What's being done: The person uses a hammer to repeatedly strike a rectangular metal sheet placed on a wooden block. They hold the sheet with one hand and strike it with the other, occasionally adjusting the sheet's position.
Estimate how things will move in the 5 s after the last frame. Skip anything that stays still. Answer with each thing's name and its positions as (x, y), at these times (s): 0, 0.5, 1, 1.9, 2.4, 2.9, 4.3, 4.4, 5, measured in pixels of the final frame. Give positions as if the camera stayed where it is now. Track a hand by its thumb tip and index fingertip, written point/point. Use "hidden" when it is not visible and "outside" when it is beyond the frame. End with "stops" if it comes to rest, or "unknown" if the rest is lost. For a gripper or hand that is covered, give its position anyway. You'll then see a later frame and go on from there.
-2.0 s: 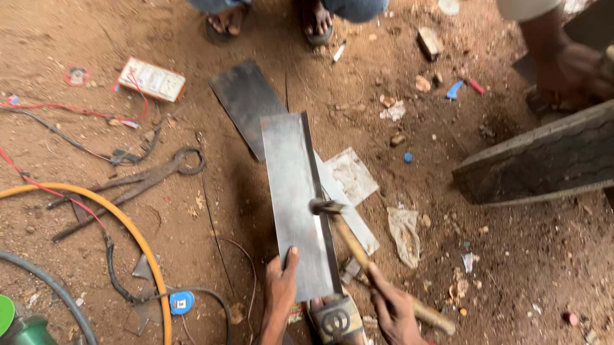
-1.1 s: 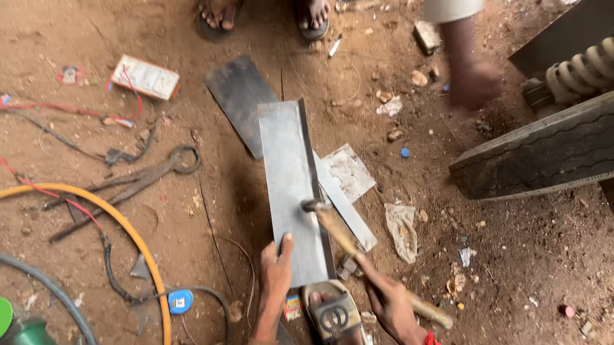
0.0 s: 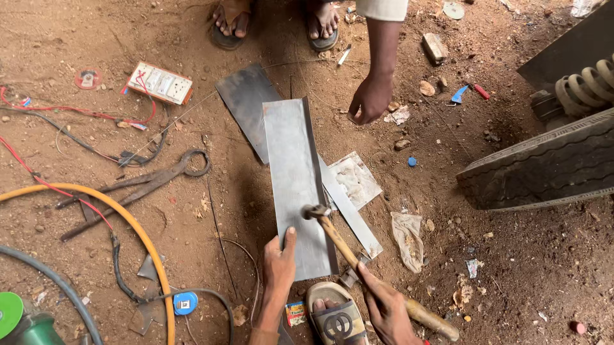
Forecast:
rectangular metal sheet with folded edge: (297, 187) (298, 183) (298, 187) (297, 177) (299, 176) (296, 172) (295, 175) (293, 166) (293, 168)
small hammer with light wooden handle: (347, 253) (372, 261) (355, 251) (361, 259) (377, 260) (355, 267) (355, 268) (375, 273) (359, 270)
left hand: (291, 227)/(287, 251) (290, 227)/(292, 242) (289, 224)/(287, 234) (290, 220)/(288, 241) (290, 220)/(292, 240) (287, 217)/(287, 223) (285, 211)/(287, 216) (286, 214)/(286, 224) (283, 210)/(287, 230)
right hand: (370, 292)/(364, 271) (382, 288)/(377, 272) (373, 288)/(371, 263) (377, 294)/(374, 273) (388, 297)/(387, 275) (378, 303)/(372, 285) (379, 304)/(373, 283) (388, 306)/(384, 284) (385, 309)/(378, 290)

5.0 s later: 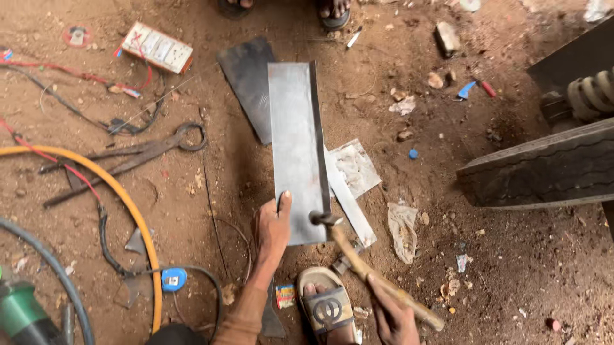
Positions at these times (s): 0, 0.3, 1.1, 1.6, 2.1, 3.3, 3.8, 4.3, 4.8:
rectangular metal sheet with folded edge: (298, 153) (301, 156) (300, 152) (302, 150) (303, 156) (302, 168) (453, 202) (316, 239) (292, 155)
small hammer with light wooden handle: (357, 262) (358, 264) (381, 271) (361, 247) (358, 238) (411, 260) stops
left hand: (285, 195)/(287, 216) (288, 191)/(277, 198) (288, 195)/(288, 213) (289, 192)/(287, 214) (290, 197)/(290, 219) (293, 243)/(280, 259) (304, 196)/(298, 178) (305, 215)/(295, 195) (294, 149)/(280, 137)
right hand: (379, 302)/(374, 283) (380, 307)/(376, 287) (386, 295)/(388, 273) (376, 292)/(377, 266) (368, 281)/(368, 254) (392, 258)/(399, 233) (377, 197)/(381, 188) (324, 204)/(322, 195) (349, 207)/(355, 185)

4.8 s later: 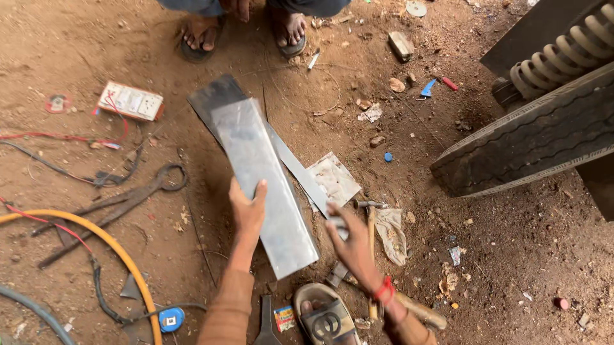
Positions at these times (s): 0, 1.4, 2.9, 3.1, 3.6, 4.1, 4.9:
rectangular metal sheet with folded edge: (265, 187) (269, 190) (275, 177) (273, 181) (273, 174) (269, 181) (269, 181)
small hammer with light wooden handle: (371, 249) (399, 282) (375, 291) (375, 300) (411, 305) (397, 327) (373, 321)
left hand: (265, 181)/(251, 171) (281, 204)/(243, 209) (280, 197)/(252, 210) (278, 196)/(254, 211) (278, 199)/(256, 213) (274, 203)/(254, 219) (269, 207)/(248, 223)
right hand: (326, 228)/(328, 205) (384, 277)/(383, 272) (343, 308)/(332, 309) (346, 317)/(335, 321) (371, 314)/(357, 323) (354, 323)/(352, 332) (354, 308)/(348, 322)

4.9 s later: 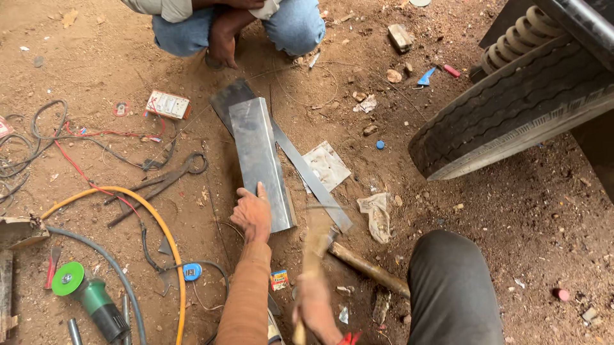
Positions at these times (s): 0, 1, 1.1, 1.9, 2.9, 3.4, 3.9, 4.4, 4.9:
rectangular metal sheet with folded edge: (261, 163) (251, 159) (254, 159) (260, 164) (261, 175) (264, 182) (265, 205) (267, 192) (265, 184)
small hammer with light wooden handle: (309, 268) (319, 261) (313, 266) (330, 267) (309, 261) (323, 253) (311, 256) (314, 247) (309, 246)
left hand: (259, 184)/(245, 197) (252, 177)/(246, 190) (263, 178)/(247, 190) (266, 181)/(248, 195) (266, 198)/(252, 211) (265, 206)/(256, 222) (266, 223)/(247, 230) (272, 174)/(265, 152) (269, 167)/(259, 146)
right hand: (319, 268)/(314, 279) (313, 270)/(308, 282) (307, 276)/(301, 288) (322, 274)/(314, 284) (319, 265)/(313, 273) (313, 261)/(310, 272) (289, 267)/(302, 268) (302, 253)/(304, 259) (311, 251)/(301, 261)

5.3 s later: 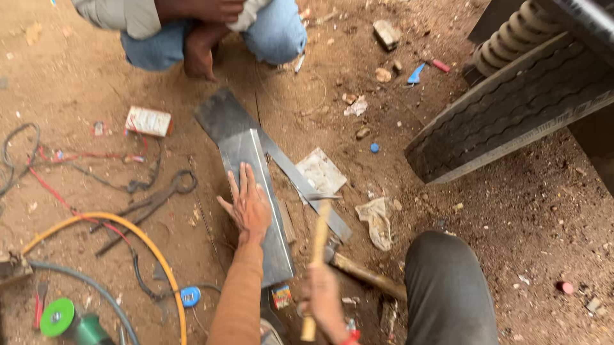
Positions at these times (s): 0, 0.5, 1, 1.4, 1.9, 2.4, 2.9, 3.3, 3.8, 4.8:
rectangular metal sheet with folded edge: (256, 206) (257, 207) (258, 207) (255, 205) (255, 206) (255, 202) (253, 198) (253, 196) (255, 199) (252, 185)
small hammer with light wooden handle: (317, 261) (346, 245) (385, 254) (370, 251) (364, 259) (317, 279) (319, 279) (311, 284) (332, 276) (307, 287)
left hand: (261, 187)/(249, 164) (260, 188)/(249, 165) (261, 186)/(253, 163) (260, 186)/(251, 163) (260, 186)/(253, 163) (260, 184)/(253, 161) (260, 182)/(253, 158) (259, 178)/(253, 156) (260, 175)/(255, 154) (264, 170)/(257, 151)
right hand: (315, 264)/(309, 275) (335, 253)/(323, 260) (362, 265)/(347, 268) (350, 265)/(338, 274) (343, 261)/(332, 274) (325, 273)/(319, 285) (315, 280)/(313, 295) (320, 282)/(315, 297) (324, 280)/(318, 295) (314, 295)/(307, 304)

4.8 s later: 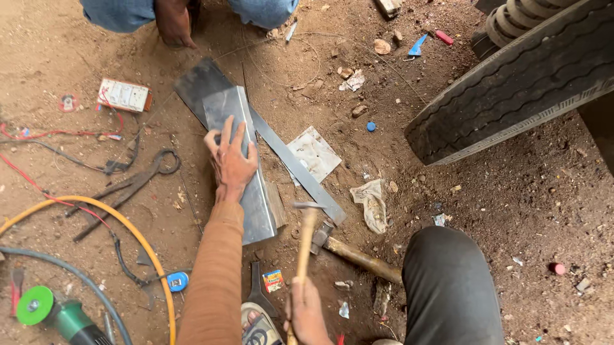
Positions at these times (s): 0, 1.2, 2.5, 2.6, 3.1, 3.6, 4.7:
rectangular metal sheet with folded edge: (239, 164) (239, 163) (235, 159) (231, 156) (233, 162) (255, 235) (267, 273)
small hammer with light wooden handle: (301, 269) (297, 230) (316, 278) (326, 273) (308, 281) (323, 258) (306, 266)
left hand: (252, 147)/(243, 126) (253, 171)/(246, 156) (253, 190)/(240, 166) (251, 190)/(238, 166) (250, 193)/(236, 170) (282, 267)/(262, 245) (247, 255)/(253, 263)
right hand: (308, 277)/(301, 286) (271, 234)/(286, 240) (310, 279)/(302, 293) (321, 280)/(311, 292) (304, 283)/(298, 299) (303, 266)/(311, 268) (284, 281)/(296, 271)

